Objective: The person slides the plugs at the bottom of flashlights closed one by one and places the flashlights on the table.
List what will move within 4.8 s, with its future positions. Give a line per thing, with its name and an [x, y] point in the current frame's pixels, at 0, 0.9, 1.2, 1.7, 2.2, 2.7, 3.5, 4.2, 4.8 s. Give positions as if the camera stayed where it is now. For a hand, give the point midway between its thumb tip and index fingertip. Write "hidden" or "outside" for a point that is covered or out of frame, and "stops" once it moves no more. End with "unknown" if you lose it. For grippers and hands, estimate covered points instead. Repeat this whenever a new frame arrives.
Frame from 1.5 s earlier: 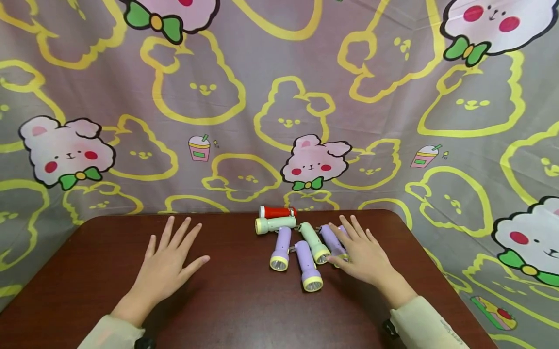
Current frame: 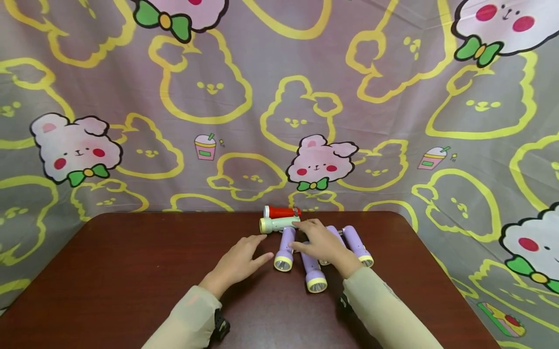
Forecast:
purple flashlight with yellow rim: [286, 249] [286, 249] [286, 250] [286, 250] [286, 249] [286, 246] [283, 244] [279, 253] [273, 255]
left hand: [269, 245] [279, 247] [283, 251] [285, 254] [286, 255] [285, 252] [281, 252] [277, 260] [271, 265]
right hand: [290, 235] [288, 235] [289, 236] [287, 236] [288, 235] [288, 231] [285, 229] [281, 235] [275, 236]

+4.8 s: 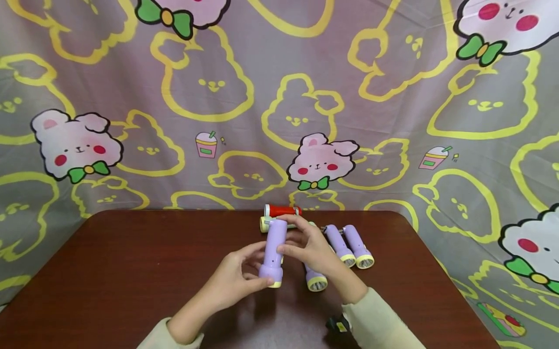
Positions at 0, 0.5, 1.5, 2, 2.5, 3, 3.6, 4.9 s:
purple flashlight with yellow rim: [274, 253] [275, 257] [269, 262] [270, 264] stops
right hand: [276, 234] [276, 236] [267, 241] [267, 244] [268, 247] [268, 247] [269, 248] [272, 246]

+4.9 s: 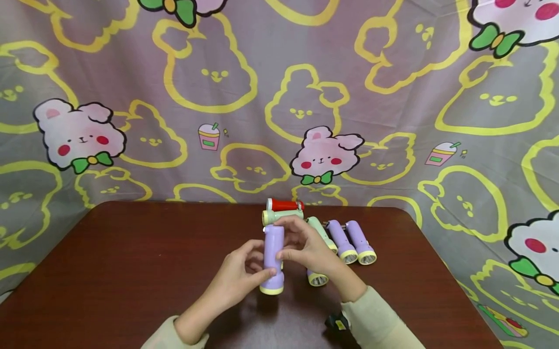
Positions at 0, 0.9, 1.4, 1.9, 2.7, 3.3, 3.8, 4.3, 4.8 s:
purple flashlight with yellow rim: [273, 260] [273, 259] [270, 258] [263, 259] [239, 261] [220, 260] [207, 262] [197, 266] [183, 266]
left hand: [274, 261] [274, 260] [271, 258] [262, 259] [237, 261] [221, 260] [208, 262] [196, 265] [182, 265]
right hand: [274, 241] [275, 240] [272, 240] [265, 242] [238, 244] [219, 244] [206, 246] [199, 249] [186, 249]

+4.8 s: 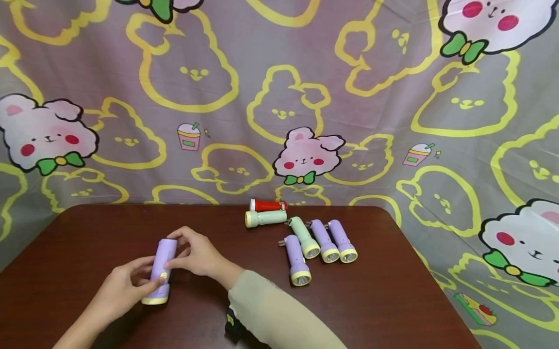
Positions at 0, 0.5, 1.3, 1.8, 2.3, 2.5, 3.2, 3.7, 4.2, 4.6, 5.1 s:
left hand: [160, 271] [155, 268] [156, 269] [156, 269] [154, 268] [153, 269] [150, 269] stops
right hand: [164, 253] [162, 252] [163, 256] [165, 258] [164, 259] [164, 259] [168, 258] [188, 251] [205, 245] [221, 242] [245, 244]

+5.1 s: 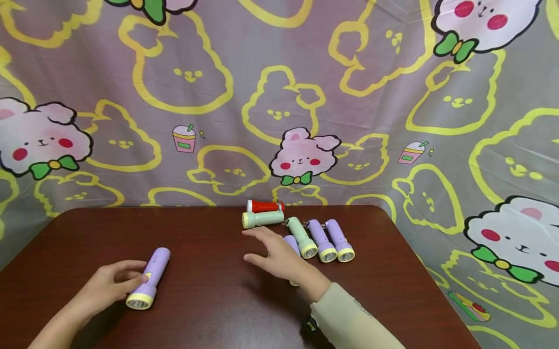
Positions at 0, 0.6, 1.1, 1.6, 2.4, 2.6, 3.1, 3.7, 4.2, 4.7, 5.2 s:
purple flashlight with yellow rim: [293, 246] [293, 246] [293, 246] [294, 262] [290, 264] [287, 265] [287, 265] [287, 263] [287, 262] [286, 264] [280, 261]
left hand: [145, 272] [145, 272] [145, 272] [145, 273] [145, 272] [144, 272] [146, 272] [146, 273] [145, 273] [137, 270] [138, 257]
right hand: [242, 245] [281, 244] [291, 247] [287, 249] [283, 250] [280, 252] [280, 253] [280, 251] [281, 251] [280, 251] [275, 248]

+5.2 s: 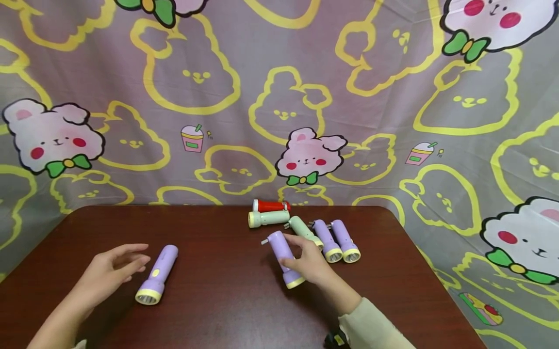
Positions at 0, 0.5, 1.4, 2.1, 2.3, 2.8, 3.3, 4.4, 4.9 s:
purple flashlight with yellow rim: [285, 259] [277, 257] [266, 253] [261, 250] [259, 251] [259, 251] [256, 251] [252, 250] [251, 249]
left hand: [147, 253] [173, 244] [221, 236] [242, 230] [245, 229] [251, 230] [251, 228] [248, 230] [246, 229]
right hand: [281, 248] [273, 246] [263, 242] [258, 239] [256, 238] [256, 238] [255, 239] [250, 239] [248, 238]

